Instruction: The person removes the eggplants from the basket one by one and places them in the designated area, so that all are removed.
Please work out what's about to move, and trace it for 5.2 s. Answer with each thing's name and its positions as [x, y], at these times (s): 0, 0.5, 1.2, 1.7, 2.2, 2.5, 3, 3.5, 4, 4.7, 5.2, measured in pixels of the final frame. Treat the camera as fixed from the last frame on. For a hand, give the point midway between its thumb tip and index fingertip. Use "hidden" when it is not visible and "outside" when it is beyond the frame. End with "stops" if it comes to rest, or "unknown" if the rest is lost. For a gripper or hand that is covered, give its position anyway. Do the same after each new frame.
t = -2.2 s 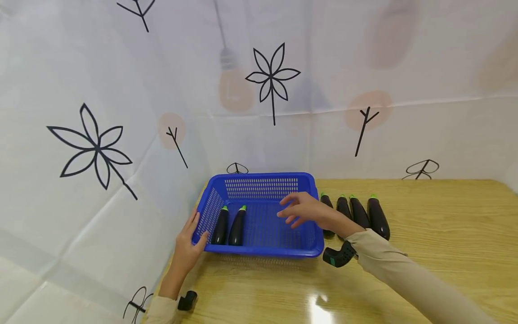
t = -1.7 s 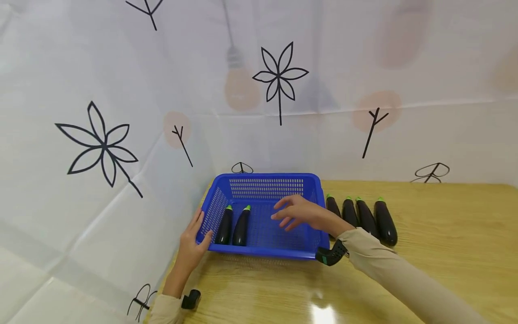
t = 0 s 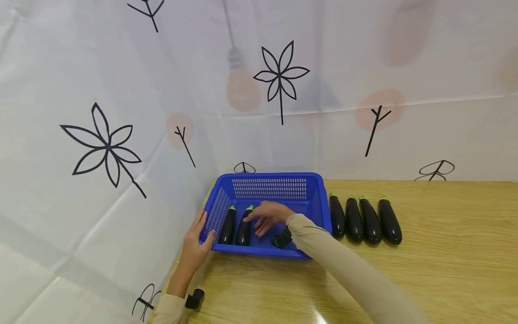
dark eggplant with green stem: [244, 228] [244, 228] [251, 223] [260, 217] [270, 215] [276, 215] [287, 214] [299, 216] [316, 216] [330, 220] [341, 224]
right hand: [254, 221] [249, 226] [256, 219] [264, 215] [273, 211] [280, 208] [292, 205] [302, 204] [320, 204] [335, 207] [346, 210]

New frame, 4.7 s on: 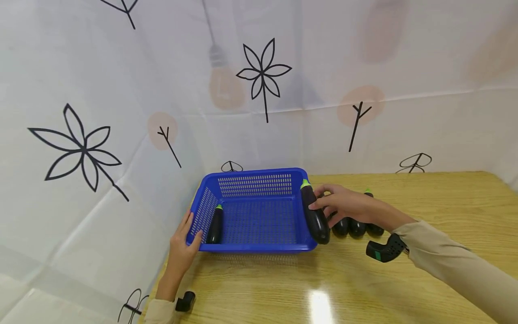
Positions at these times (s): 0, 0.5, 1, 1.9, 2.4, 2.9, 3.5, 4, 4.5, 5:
dark eggplant with green stem: [315, 214] [324, 220] [337, 219] [351, 218] [363, 214] [379, 210] [391, 209] [392, 209] [394, 214] [395, 216]
right hand: [320, 201] [330, 204] [341, 204] [356, 205] [367, 203] [383, 201] [394, 200] [398, 203] [401, 206] [402, 210]

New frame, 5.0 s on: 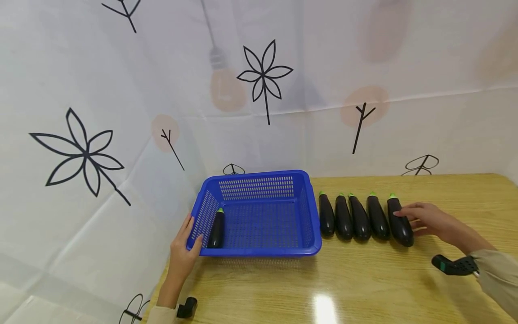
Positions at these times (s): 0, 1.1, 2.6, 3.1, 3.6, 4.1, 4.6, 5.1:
dark eggplant with green stem: [400, 221] [388, 218] stops
right hand: [408, 213] [412, 205] [344, 196] [325, 195] [305, 199] [286, 200] [269, 204] [255, 210]

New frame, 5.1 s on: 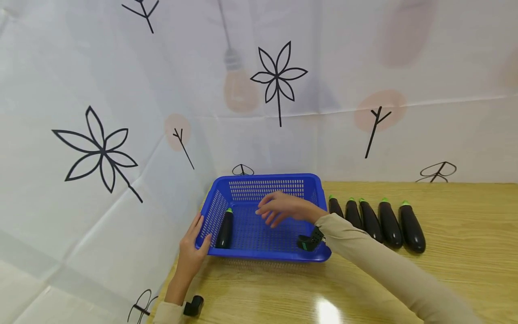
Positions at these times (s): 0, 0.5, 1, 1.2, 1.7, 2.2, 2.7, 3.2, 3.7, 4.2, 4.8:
dark eggplant with green stem: [226, 229] [226, 229] [226, 229] [226, 229] [224, 230] [221, 228] [224, 224] [235, 218] [243, 216] [253, 215] [266, 216]
right hand: [265, 212] [255, 219] [245, 226] [240, 226] [231, 227] [226, 228] [227, 224] [238, 218] [248, 214] [259, 211] [273, 209]

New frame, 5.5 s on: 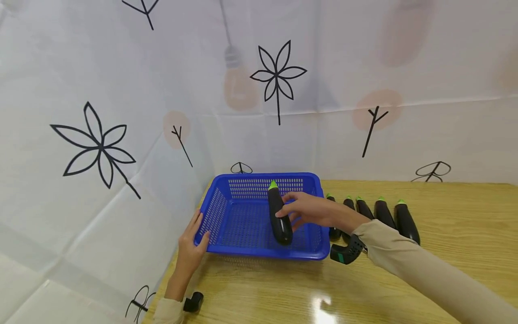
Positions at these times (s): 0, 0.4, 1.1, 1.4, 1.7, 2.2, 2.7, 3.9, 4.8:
dark eggplant with green stem: [279, 214] [287, 217] [306, 219] [317, 221] [327, 223] [338, 223] [350, 221] [385, 222] [410, 229]
right hand: [286, 208] [295, 208] [314, 209] [325, 209] [336, 210] [346, 214] [362, 208] [399, 210] [422, 220]

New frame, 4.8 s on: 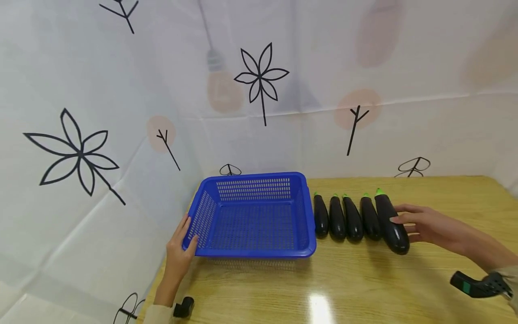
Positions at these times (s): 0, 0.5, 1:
dark eggplant with green stem: [392, 223] [403, 221] hidden
right hand: [402, 214] [415, 214] unknown

